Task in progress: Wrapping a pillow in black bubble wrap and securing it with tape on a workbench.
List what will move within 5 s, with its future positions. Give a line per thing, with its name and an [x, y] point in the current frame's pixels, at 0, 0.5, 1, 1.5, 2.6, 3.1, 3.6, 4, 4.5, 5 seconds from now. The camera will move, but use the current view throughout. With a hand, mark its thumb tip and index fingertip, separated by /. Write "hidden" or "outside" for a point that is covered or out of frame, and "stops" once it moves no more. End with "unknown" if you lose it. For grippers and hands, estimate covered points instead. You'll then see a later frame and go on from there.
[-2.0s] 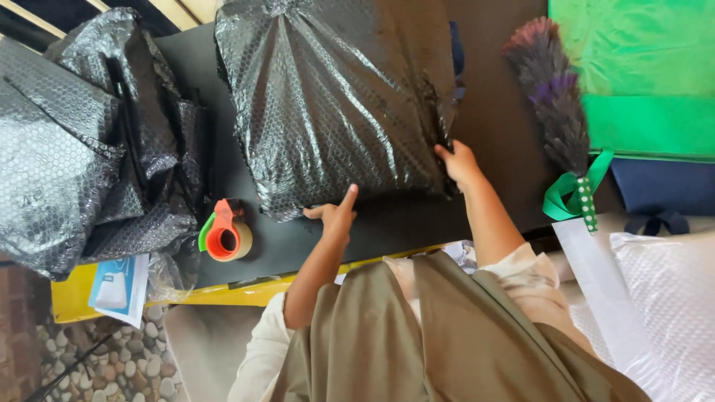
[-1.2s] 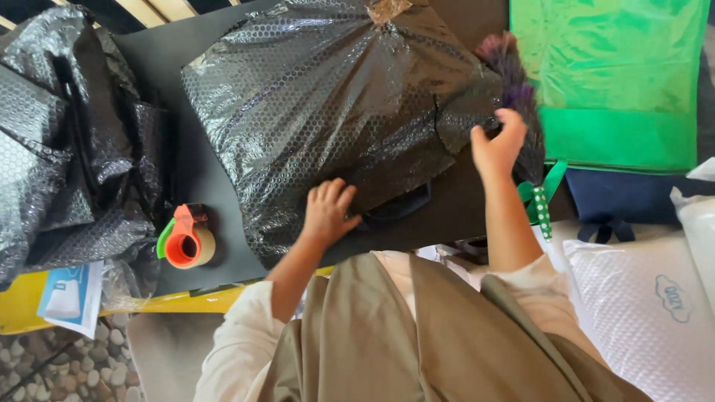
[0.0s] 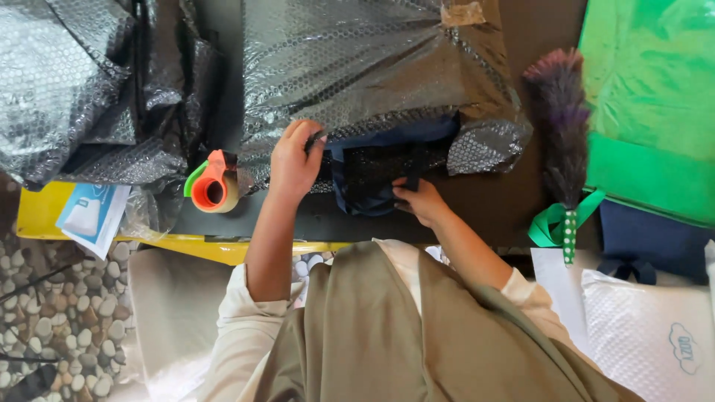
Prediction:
pillow package in black bubble wrap: [374, 78] [370, 72] [369, 74] [374, 68] [389, 93] [395, 100] [396, 98] [397, 95] [397, 97] [403, 97]
left hand: [323, 137]/[320, 133] [331, 159]/[341, 149] [360, 186]/[382, 152] [371, 180]/[382, 141] [374, 202]/[384, 168] [384, 205]/[395, 180] [378, 196]/[382, 187] [387, 191]/[388, 189] [384, 182]/[381, 179] [384, 172]/[386, 159]
right hand: [395, 189]/[396, 181] [427, 92]/[419, 94] [461, 46]/[420, 70] [452, 156]/[457, 141] [511, 184]/[504, 191] [451, 199]/[462, 187] [405, 211]/[406, 184] [412, 195]/[412, 175] [407, 180]/[406, 175] [415, 186]/[418, 185]

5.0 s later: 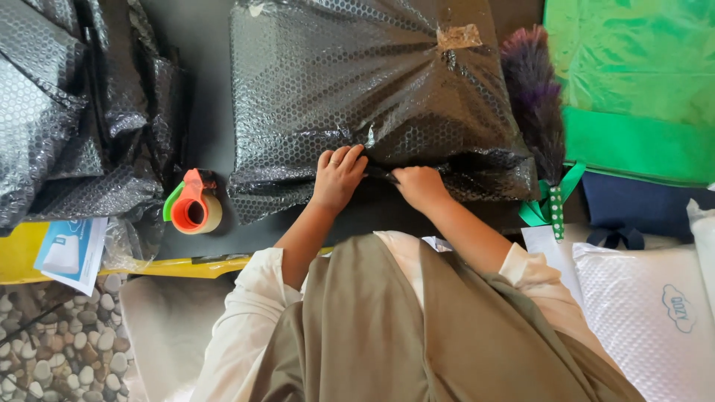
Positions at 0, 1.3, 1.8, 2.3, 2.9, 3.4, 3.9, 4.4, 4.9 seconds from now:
left hand: [364, 173]/[365, 160] [363, 189]/[368, 184] [360, 185]/[366, 180] [359, 180]/[366, 174] [359, 181]/[363, 181] [357, 181]/[364, 176] [358, 166]/[358, 166] [371, 180]/[363, 157] [367, 154]/[359, 153]
right hand: [398, 183]/[401, 182] [398, 199]/[391, 175] [422, 184]/[411, 162] [423, 191]/[416, 178] [457, 186]/[453, 168] [434, 181]/[423, 164] [418, 176]/[419, 168] [402, 157]/[404, 151] [375, 189]/[363, 173]

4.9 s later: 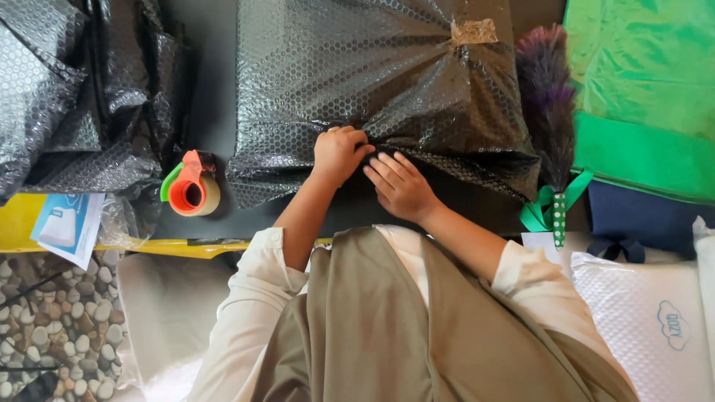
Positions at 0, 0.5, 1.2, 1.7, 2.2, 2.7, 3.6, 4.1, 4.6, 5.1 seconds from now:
pillow package in black bubble wrap: [380, 85] [377, 98] [365, 109] [366, 118] [369, 117] [370, 116] [371, 105] [379, 86] [382, 82] [384, 82]
long strip of clear tape: hidden hidden [223, 244] [229, 247] [244, 267] [265, 269] [342, 209] [373, 158] [371, 152] [372, 148]
left hand: [371, 147]/[363, 145] [255, 176]/[257, 167] [283, 242]/[281, 233] [285, 261]/[284, 264] [288, 277]/[287, 283] [293, 292]/[295, 300] [338, 208]/[328, 202] [367, 154]/[364, 148] [361, 141]/[360, 134] [363, 137]/[360, 126]
right hand: [376, 184]/[365, 167] [383, 182]/[367, 149] [384, 187]/[368, 145] [384, 187]/[369, 147] [387, 188]/[369, 148] [392, 189]/[372, 148] [410, 163]/[385, 120] [375, 159]/[378, 140] [379, 158]/[379, 143] [375, 166]/[375, 159]

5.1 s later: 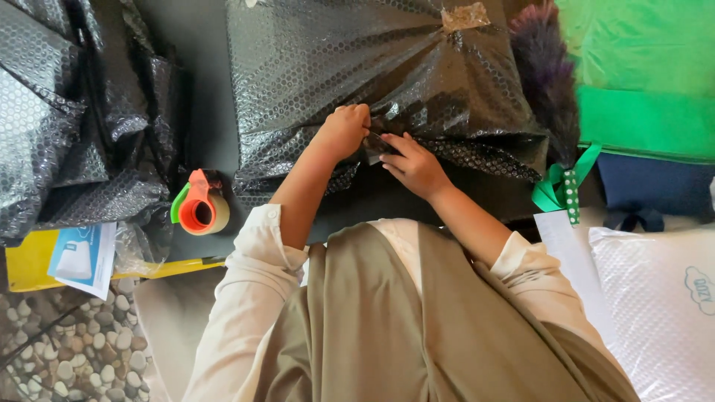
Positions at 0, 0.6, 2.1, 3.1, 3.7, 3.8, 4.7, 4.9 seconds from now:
pillow package in black bubble wrap: [382, 78] [380, 81] [379, 83] [371, 92] [366, 93] stops
left hand: [366, 136]/[362, 125] [367, 135]/[363, 126] [249, 167]/[237, 165] [271, 200]/[262, 196] [277, 206]/[246, 195] [257, 204]/[244, 199] [281, 199]/[279, 183] [275, 206]/[264, 192]
right hand: [383, 162]/[381, 156] [380, 156]/[383, 157] [366, 198]/[360, 174] [304, 201]/[296, 200] [306, 215]/[277, 195] [303, 220]/[271, 194] [285, 203]/[292, 210] [268, 203]/[283, 211]

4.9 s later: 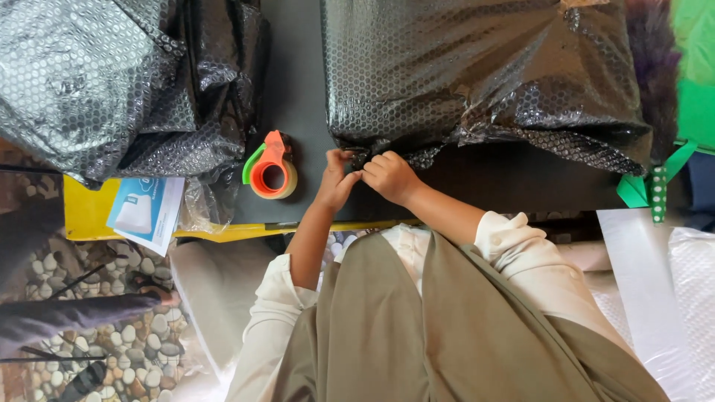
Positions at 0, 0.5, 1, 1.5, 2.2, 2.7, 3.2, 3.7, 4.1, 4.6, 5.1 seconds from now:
pillow package in black bubble wrap: [483, 65] [480, 59] [480, 52] [481, 51] [482, 51] [481, 48] [479, 70] [470, 80] [466, 85] [473, 76] [483, 58]
short piece of clear tape: hidden hidden hidden hidden hidden hidden [321, 230] [310, 230] [309, 245] [335, 206] [351, 132]
left hand: [358, 173]/[346, 157] [352, 161]/[350, 148] [353, 141]/[343, 133] [349, 129]/[344, 130] [351, 128]/[341, 129] [354, 125]/[343, 123] [290, 172]/[288, 166] [318, 222]/[316, 222] [310, 247]/[311, 251] [330, 202]/[326, 197] [352, 141]/[344, 123]
right hand: [359, 168]/[372, 177] [354, 142]/[362, 151] [364, 136]/[362, 133] [387, 180]/[377, 172] [399, 135]/[391, 124] [400, 143]/[385, 132] [400, 152]/[376, 134] [398, 152]/[376, 130] [397, 153]/[375, 131] [404, 150]/[376, 133] [405, 144]/[377, 130]

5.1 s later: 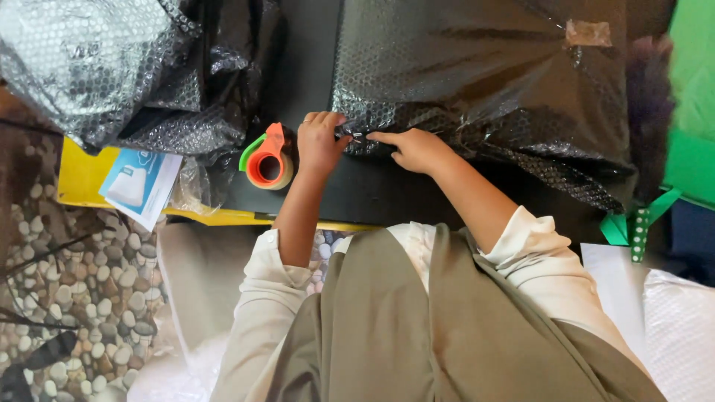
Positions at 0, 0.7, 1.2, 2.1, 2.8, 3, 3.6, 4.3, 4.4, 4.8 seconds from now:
pillow package in black bubble wrap: [480, 78] [487, 74] [495, 77] [482, 75] [489, 66] [496, 64] [488, 65] [460, 84] [460, 90] [479, 90]
left hand: [347, 142]/[341, 122] [364, 154]/[354, 118] [374, 145]/[362, 114] [549, 199]/[554, 204] [588, 171]/[582, 160] [571, 190]/[583, 158] [558, 168]/[554, 158] [294, 188]/[291, 190] [269, 213]/[267, 216] [270, 234]/[261, 219]
right hand: [396, 150]/[372, 133] [399, 151]/[374, 133] [443, 174]/[428, 155] [578, 187]/[577, 165] [554, 180]/[568, 171] [571, 173]/[578, 170] [581, 163]/[605, 159] [568, 157]/[597, 145] [578, 157]/[600, 144] [591, 158]/[601, 141]

